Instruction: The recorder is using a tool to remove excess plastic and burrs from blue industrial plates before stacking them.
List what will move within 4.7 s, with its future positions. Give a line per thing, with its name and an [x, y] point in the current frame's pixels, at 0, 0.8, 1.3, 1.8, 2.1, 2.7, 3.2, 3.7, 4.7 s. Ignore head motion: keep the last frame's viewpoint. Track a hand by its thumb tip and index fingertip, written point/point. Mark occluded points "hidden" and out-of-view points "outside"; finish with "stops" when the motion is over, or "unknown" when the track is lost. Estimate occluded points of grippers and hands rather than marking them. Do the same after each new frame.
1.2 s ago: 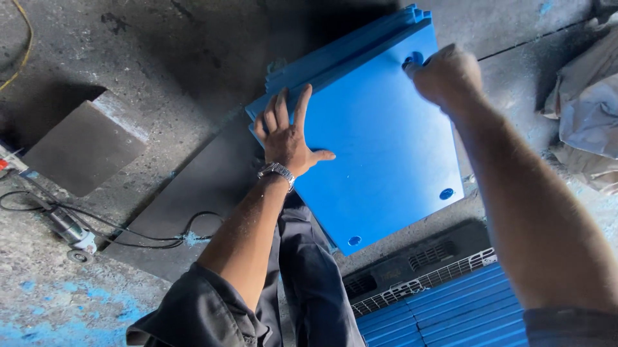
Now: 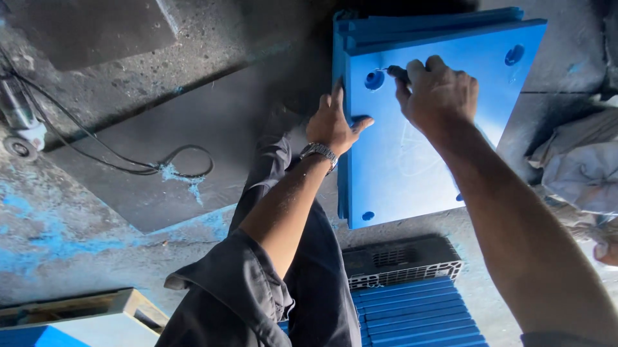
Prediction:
blue plastic plate with corner holes: [432, 133] [432, 128] [430, 131] [417, 166] [413, 161] [416, 149] [407, 143] [430, 148] [422, 324]
handheld deburring tool: [399, 74] [394, 73] [400, 184] [388, 223] [384, 232] [388, 222] [369, 234] [365, 244] outside
left hand: [372, 121]/[337, 77] [373, 121]/[337, 81] [372, 129]/[344, 79] [356, 207]/[409, 181] [362, 212]/[410, 181] [363, 212]/[410, 181] [367, 184]/[401, 160] [386, 116]/[403, 78] [454, 260]/[437, 247]
right hand: [397, 86]/[415, 81] [396, 78]/[396, 97] [406, 183]/[395, 195] [387, 227]/[392, 229] [384, 232]/[383, 240] [389, 222]/[385, 225] [367, 227]/[358, 234] [369, 229]/[356, 231] outside

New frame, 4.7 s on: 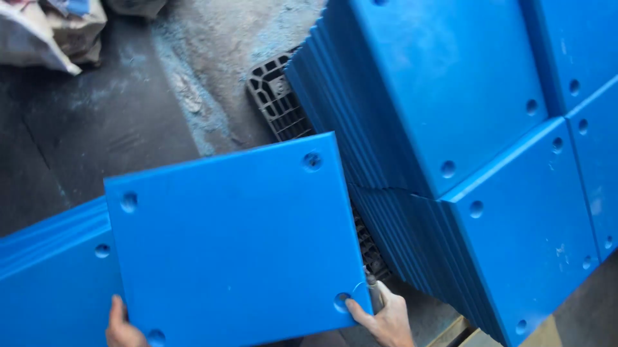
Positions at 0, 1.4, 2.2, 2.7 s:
blue plastic plate with corner holes: [237, 249] [454, 71] hidden hidden
blue plastic plate with corner holes: [53, 301] [53, 301] [61, 313] [80, 309]
handheld deburring tool: [375, 292] [396, 221] [246, 238] [120, 241]
left hand: [111, 292]/[128, 285] [412, 46]/[352, 33] [164, 323]/[148, 329] [122, 328]/[62, 322]
right hand: [347, 297]/[356, 281] [394, 212]/[378, 215] [243, 239]/[249, 242] [124, 250]/[129, 237]

